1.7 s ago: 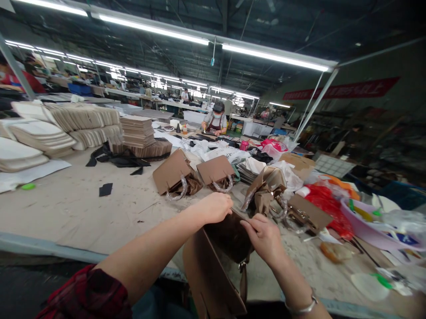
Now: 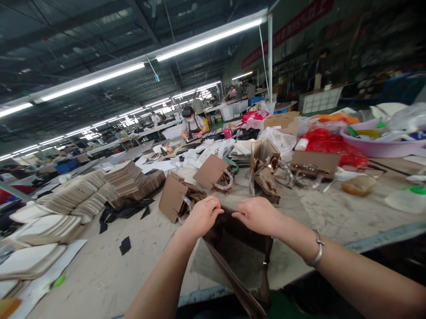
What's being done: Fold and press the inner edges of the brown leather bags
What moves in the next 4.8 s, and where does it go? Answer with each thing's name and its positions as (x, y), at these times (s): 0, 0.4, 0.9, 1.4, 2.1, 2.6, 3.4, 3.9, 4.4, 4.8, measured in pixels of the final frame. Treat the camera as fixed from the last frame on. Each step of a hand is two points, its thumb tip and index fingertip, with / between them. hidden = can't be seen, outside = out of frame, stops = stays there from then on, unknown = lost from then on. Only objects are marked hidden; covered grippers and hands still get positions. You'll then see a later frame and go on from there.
brown leather handbag: (236, 255) (240, 254) (237, 252) (243, 257) (244, 259) (243, 262) (242, 258) (239, 253) (242, 259) (240, 259)
left hand: (222, 209)/(220, 212) (220, 206)/(219, 210) (206, 223)/(208, 201) (224, 212)/(225, 206) (224, 206)/(221, 209) (224, 206)/(222, 206) (223, 205)/(221, 206) (222, 220)/(219, 201) (225, 216)/(227, 212) (223, 222)/(223, 207)
right hand: (234, 214)/(242, 216) (226, 218)/(238, 214) (232, 212)/(239, 214) (239, 216)/(247, 219) (240, 216)/(249, 221) (229, 216)/(239, 215) (225, 216)/(234, 210) (229, 206)/(235, 208) (233, 215)/(239, 210) (232, 208)/(235, 210)

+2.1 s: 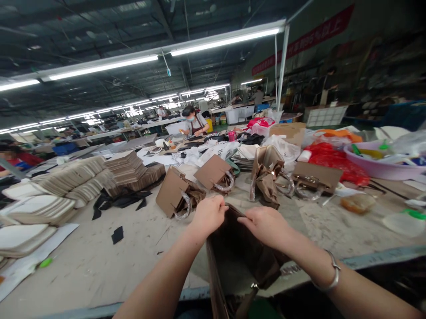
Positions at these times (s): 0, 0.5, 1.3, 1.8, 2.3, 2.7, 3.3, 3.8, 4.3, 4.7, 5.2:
brown leather handbag: (241, 261) (240, 265) (239, 261) (237, 256) (240, 261) (237, 261) (237, 265) (238, 266) (240, 265) (240, 264) (233, 266)
left hand: (226, 207)/(222, 209) (226, 207)/(223, 207) (225, 206)/(223, 207) (222, 220)/(221, 201) (226, 217)/(228, 213) (223, 222)/(224, 208) (220, 220)/(221, 213) (221, 217)/(221, 217) (219, 212)/(217, 216) (218, 212)/(217, 216) (218, 215)/(215, 203)
right hand: (241, 218)/(250, 225) (230, 217)/(240, 217) (226, 217)/(235, 212) (231, 207)/(236, 210) (234, 216)/(240, 213) (234, 210)/(236, 212) (233, 209)/(236, 211) (232, 209)/(235, 211) (232, 209)/(236, 212) (231, 209)/(234, 208) (229, 209)/(230, 212)

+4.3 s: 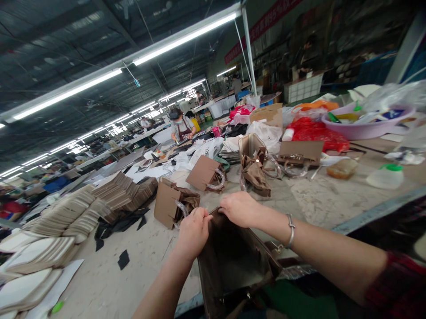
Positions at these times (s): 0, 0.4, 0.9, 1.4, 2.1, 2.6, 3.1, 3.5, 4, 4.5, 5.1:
brown leather handbag: (236, 262) (236, 261) (230, 265) (232, 263) (230, 265) (231, 268) (233, 266) (231, 265) (230, 268) (229, 269) (228, 264)
left hand: (208, 215)/(207, 220) (208, 216)/(207, 220) (208, 218)/(203, 208) (205, 219)/(202, 227) (208, 223)/(204, 230) (207, 220)/(203, 225) (202, 222)/(203, 225) (202, 220)/(202, 225) (201, 222)/(202, 227) (203, 220)/(206, 216) (206, 219)/(205, 224)
right hand: (220, 209)/(226, 211) (218, 210)/(223, 207) (217, 210)/(220, 213) (214, 209)/(219, 211) (217, 210)/(219, 211) (211, 221)/(212, 213) (211, 222)/(211, 209) (218, 211)/(218, 214) (216, 211)/(219, 211) (217, 211)/(217, 211) (223, 211)/(224, 210)

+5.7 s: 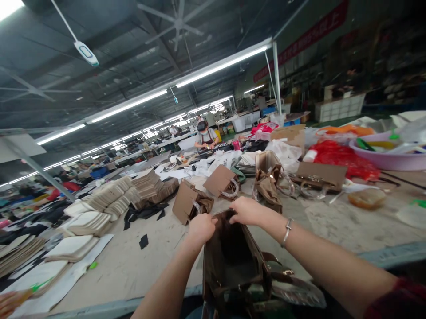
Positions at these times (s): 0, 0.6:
right hand: (232, 219)/(235, 213) (231, 210)/(234, 212)

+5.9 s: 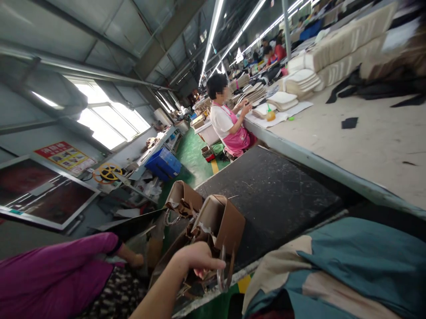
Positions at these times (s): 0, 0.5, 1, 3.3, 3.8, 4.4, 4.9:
brown leather handbag: (213, 244) (300, 222) hidden hidden hidden hidden hidden

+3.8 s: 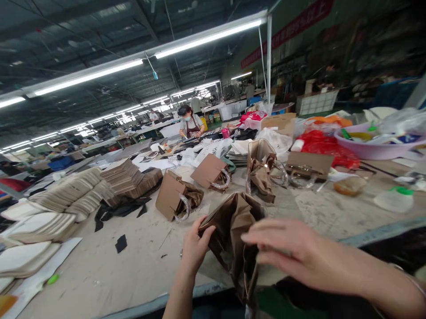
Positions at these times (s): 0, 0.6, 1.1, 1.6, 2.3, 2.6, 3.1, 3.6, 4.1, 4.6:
brown leather handbag: (234, 241) (239, 249) (238, 248) (247, 252) (243, 244) (243, 242) (244, 243) (246, 242) (248, 241) (250, 238)
left hand: (212, 227)/(209, 216) (215, 229)/(214, 219) (215, 228)/(215, 218) (214, 228)/(213, 220) (216, 227)/(214, 219) (221, 229)/(219, 218) (220, 223)/(222, 219) (228, 206)/(225, 216) (228, 207)/(226, 215) (236, 199)/(235, 203)
right hand: (263, 262)/(243, 247) (228, 218)/(225, 215) (225, 219)/(226, 221) (236, 211)/(242, 211) (234, 204)/(235, 200) (235, 202)/(238, 201) (235, 201)/(238, 202) (241, 201)/(242, 198) (242, 197)/(245, 197) (250, 196)/(247, 189)

